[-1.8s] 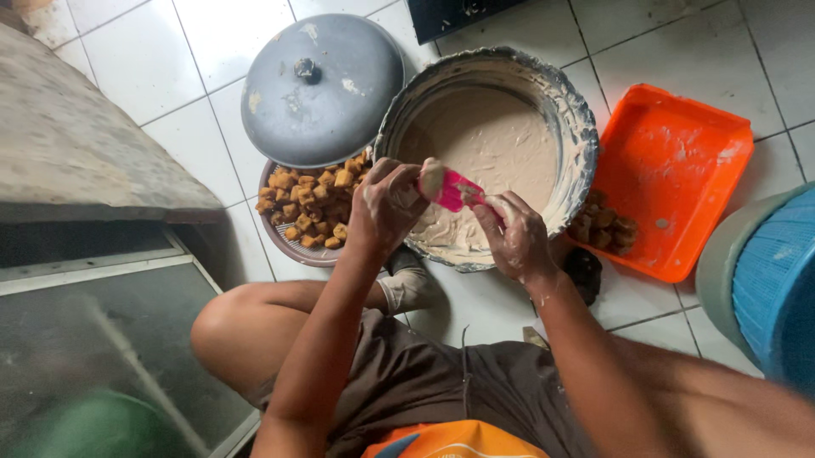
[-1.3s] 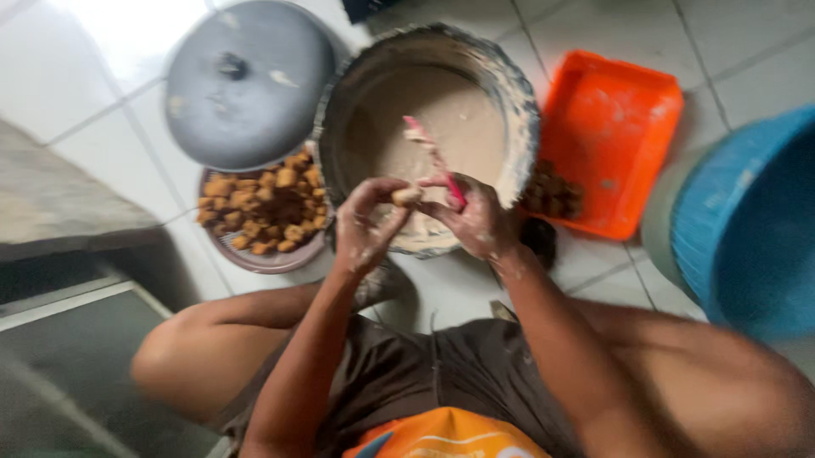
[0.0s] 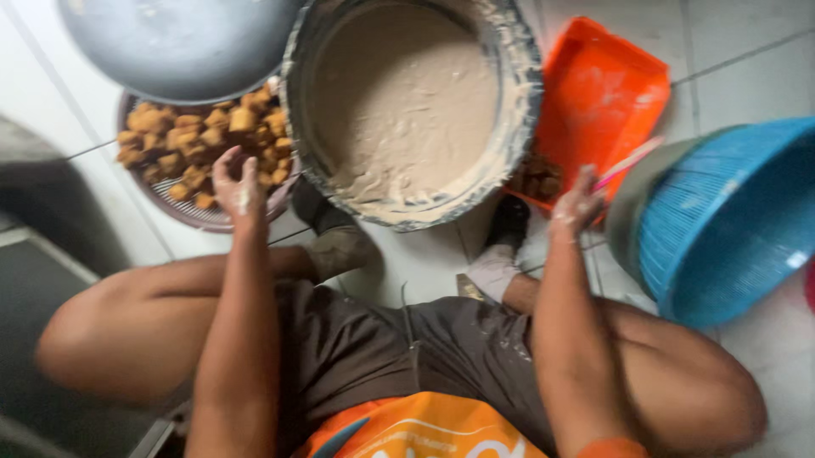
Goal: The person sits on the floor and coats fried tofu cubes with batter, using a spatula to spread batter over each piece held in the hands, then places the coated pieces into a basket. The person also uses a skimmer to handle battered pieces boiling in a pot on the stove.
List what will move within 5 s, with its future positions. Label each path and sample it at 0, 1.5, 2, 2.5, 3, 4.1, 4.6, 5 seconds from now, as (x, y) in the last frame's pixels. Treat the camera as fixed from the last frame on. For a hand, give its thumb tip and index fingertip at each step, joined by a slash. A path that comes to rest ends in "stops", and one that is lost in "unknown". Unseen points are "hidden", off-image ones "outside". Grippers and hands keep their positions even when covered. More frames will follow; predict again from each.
pink spatula: (616, 169) (386, 172) (414, 131) (425, 124) (385, 128) (374, 148) (379, 144) (403, 106)
fried tofu cube: hidden (261, 150) (388, 168) (386, 165) (358, 130) (330, 105) (327, 117) (329, 117)
left hand: (252, 154)/(236, 143) (279, 153)/(262, 155) (381, 185)/(369, 171) (374, 162)/(383, 166) (361, 139)/(360, 134) (316, 113)/(285, 40) (324, 129)/(275, 72) (339, 142)/(283, 72)
right hand: (584, 163)/(582, 168) (395, 192)/(390, 190) (386, 176)/(396, 160) (406, 152)/(403, 159) (408, 157)/(394, 154) (393, 166)/(399, 156) (398, 166)/(389, 167) (401, 146)/(388, 153)

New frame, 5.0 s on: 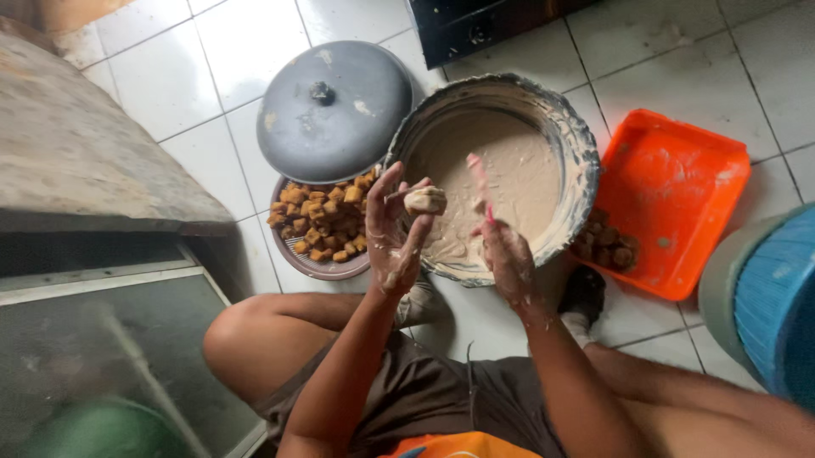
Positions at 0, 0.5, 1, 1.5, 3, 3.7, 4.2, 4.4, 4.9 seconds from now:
pink spatula: (483, 195) (497, 209) (666, 247) (543, 218) (491, 251) (483, 206) (489, 199) (481, 195) (485, 190)
fried tofu cube: (425, 201) (486, 243) (628, 252) hidden hidden hidden hidden hidden hidden
fried tofu cube: hidden hidden hidden hidden (362, 224) (460, 231) (454, 229) (437, 192) (455, 171)
left hand: (431, 219)/(397, 173) (478, 256)/(466, 210) (407, 235)/(400, 212) (362, 223)/(348, 213) (358, 220)/(360, 219) (462, 241)/(458, 227) (458, 223)/(461, 232) (439, 187)/(442, 193) (448, 179)/(464, 170)
right hand: (480, 225)/(469, 231) (483, 246)/(493, 239) (635, 240)/(636, 242) (561, 238)/(557, 227) (501, 269)/(503, 269) (463, 238)/(469, 226) (472, 228)/(475, 224) (488, 205)/(472, 226) (497, 208)/(492, 206)

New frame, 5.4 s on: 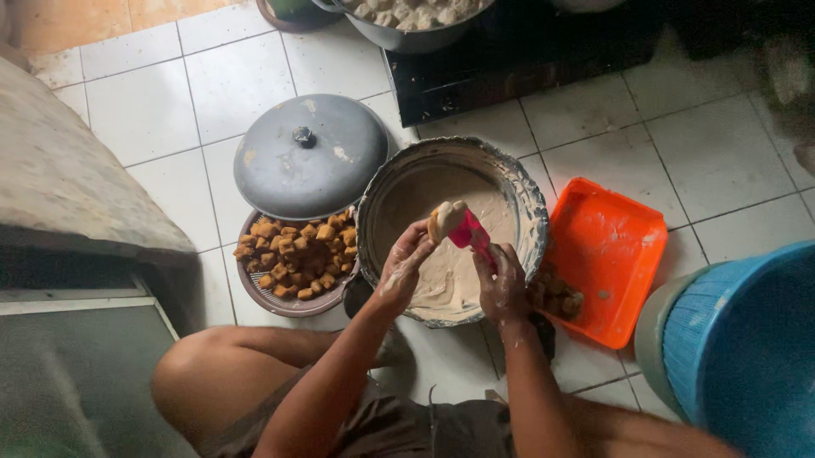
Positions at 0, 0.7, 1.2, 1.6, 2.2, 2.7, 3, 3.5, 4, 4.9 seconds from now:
pink spatula: (471, 234) (481, 237) (440, 247) (481, 247) (608, 253) (634, 275) (488, 287) (441, 335) (453, 291) (450, 268)
fried tofu cube: (439, 225) (420, 220) (415, 224) (441, 269) (566, 257) hidden hidden hidden hidden hidden
left hand: (436, 240)/(442, 222) (424, 230)/(422, 206) (422, 236)/(397, 195) (445, 279)/(433, 239) (431, 280)/(420, 244) (329, 276)/(315, 264) (335, 277)/(321, 264) (354, 294)/(339, 282) (358, 275)/(341, 276) (340, 267)/(331, 255)
right hand: (477, 253)/(476, 249) (488, 255)/(490, 249) (456, 261)/(446, 267) (445, 287)/(453, 267) (561, 266)/(561, 265) (606, 281)/(610, 277) (501, 305)/(502, 306) (461, 339)/(465, 337) (456, 311)/(451, 311) (436, 297)/(440, 292)

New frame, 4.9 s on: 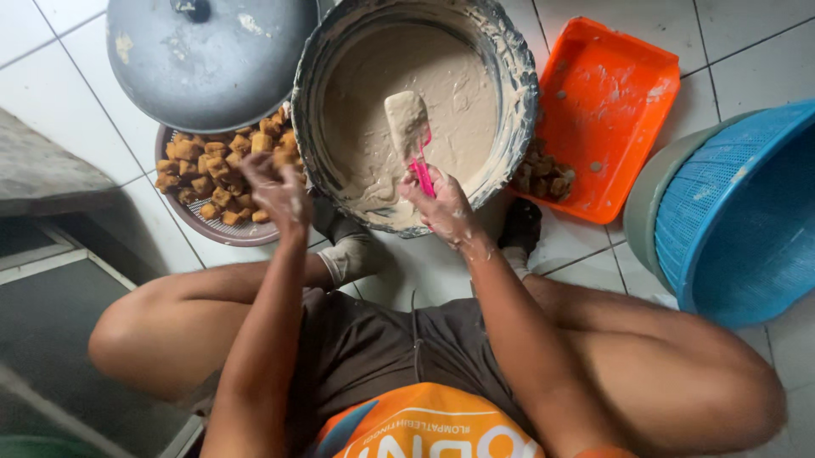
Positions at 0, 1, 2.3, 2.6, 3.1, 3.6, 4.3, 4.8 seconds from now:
pink spatula: (415, 153) (446, 121) (443, 120) (450, 117) (414, 121) (458, 111) (600, 105) (582, 143)
fried tofu cube: hidden (400, 183) (394, 122) (355, 118) (349, 123) (387, 164) (551, 129) hidden
left hand: (286, 168)/(270, 155) (409, 186)/(415, 188) (406, 151)/(397, 107) (371, 138)/(358, 103) (365, 126)/(343, 97) (397, 168)/(381, 138) (392, 198)/(375, 147) (362, 211)/(352, 175)
right hand: (402, 190)/(407, 183) (421, 165)/(428, 156) (456, 143)/(456, 138) (465, 141)/(472, 132) (439, 147)/(434, 147) (416, 179)/(428, 150) (546, 134)/(547, 129) (553, 153)/(556, 164)

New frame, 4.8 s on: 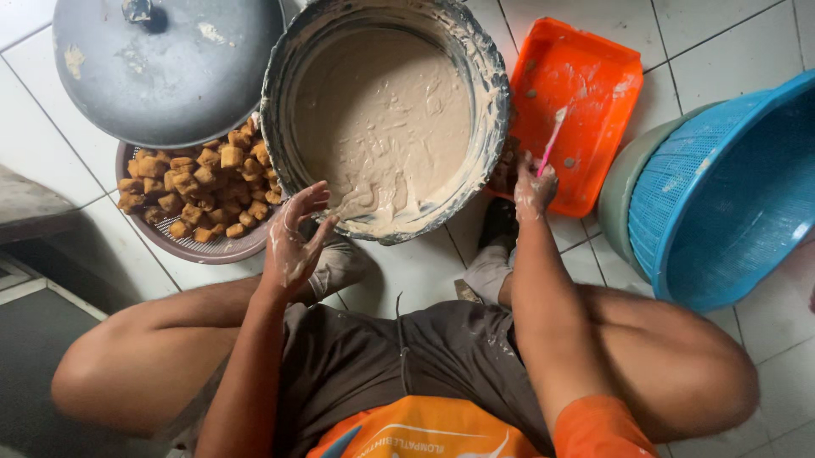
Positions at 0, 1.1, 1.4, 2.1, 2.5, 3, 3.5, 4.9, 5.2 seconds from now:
pink spatula: (551, 140) (412, 209) (414, 226) (437, 146) (420, 131) (437, 121) (435, 123) (410, 131) (412, 127)
fried tofu cube: hidden hidden hidden (241, 172) (400, 170) (407, 163) (394, 169) (362, 124) (341, 130)
left hand: (336, 219)/(323, 184) (244, 188)/(221, 178) (245, 187)/(228, 180) (254, 175)/(245, 171) (386, 188)/(391, 184) (402, 196)/(393, 189) (395, 173)/(397, 167) (373, 152)/(368, 118) (348, 142)/(328, 113)
right hand: (524, 151)/(528, 161) (438, 212)/(437, 211) (436, 224)/(429, 217) (420, 174)/(424, 169) (396, 176)/(405, 166) (415, 165)/(418, 154) (412, 167)/(418, 154) (426, 153)/(429, 147) (430, 149)/(429, 151)

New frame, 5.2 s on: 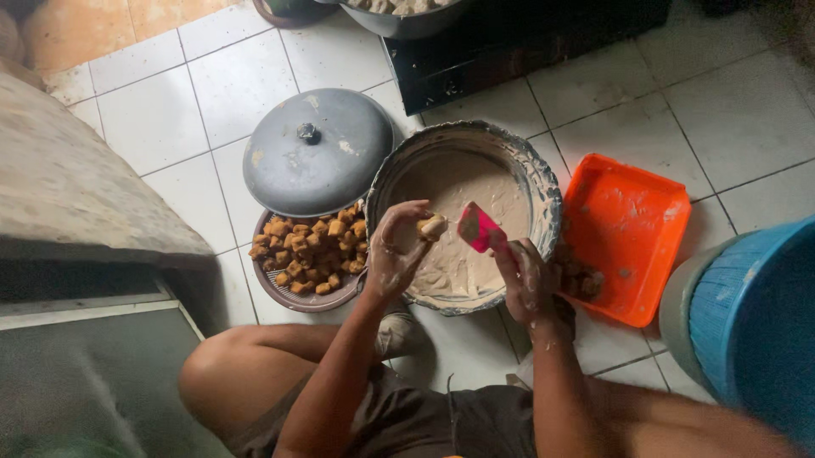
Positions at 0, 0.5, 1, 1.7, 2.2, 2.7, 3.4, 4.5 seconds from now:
pink spatula: (484, 233) (448, 248) (484, 241) (634, 272) (542, 219) (483, 289) (497, 244) (487, 233)
fried tofu cube: (432, 228) (426, 232) (458, 268) (601, 273) hidden hidden hidden hidden
fried tofu cube: hidden hidden hidden hidden hidden hidden (349, 276) (452, 274)
left hand: (435, 237)/(425, 215) (434, 241)/(421, 219) (461, 280)/(451, 245) (390, 265)/(378, 246) (323, 259)/(305, 251) (357, 289)/(346, 286) (347, 271)/(340, 264) (454, 266)/(460, 271)
right hand: (497, 250)/(495, 253) (471, 258)/(462, 268) (455, 288)/(466, 256) (598, 265)/(601, 268) (541, 245)/(550, 239) (500, 295)/(505, 296) (500, 262)/(497, 266) (469, 260)/(471, 260)

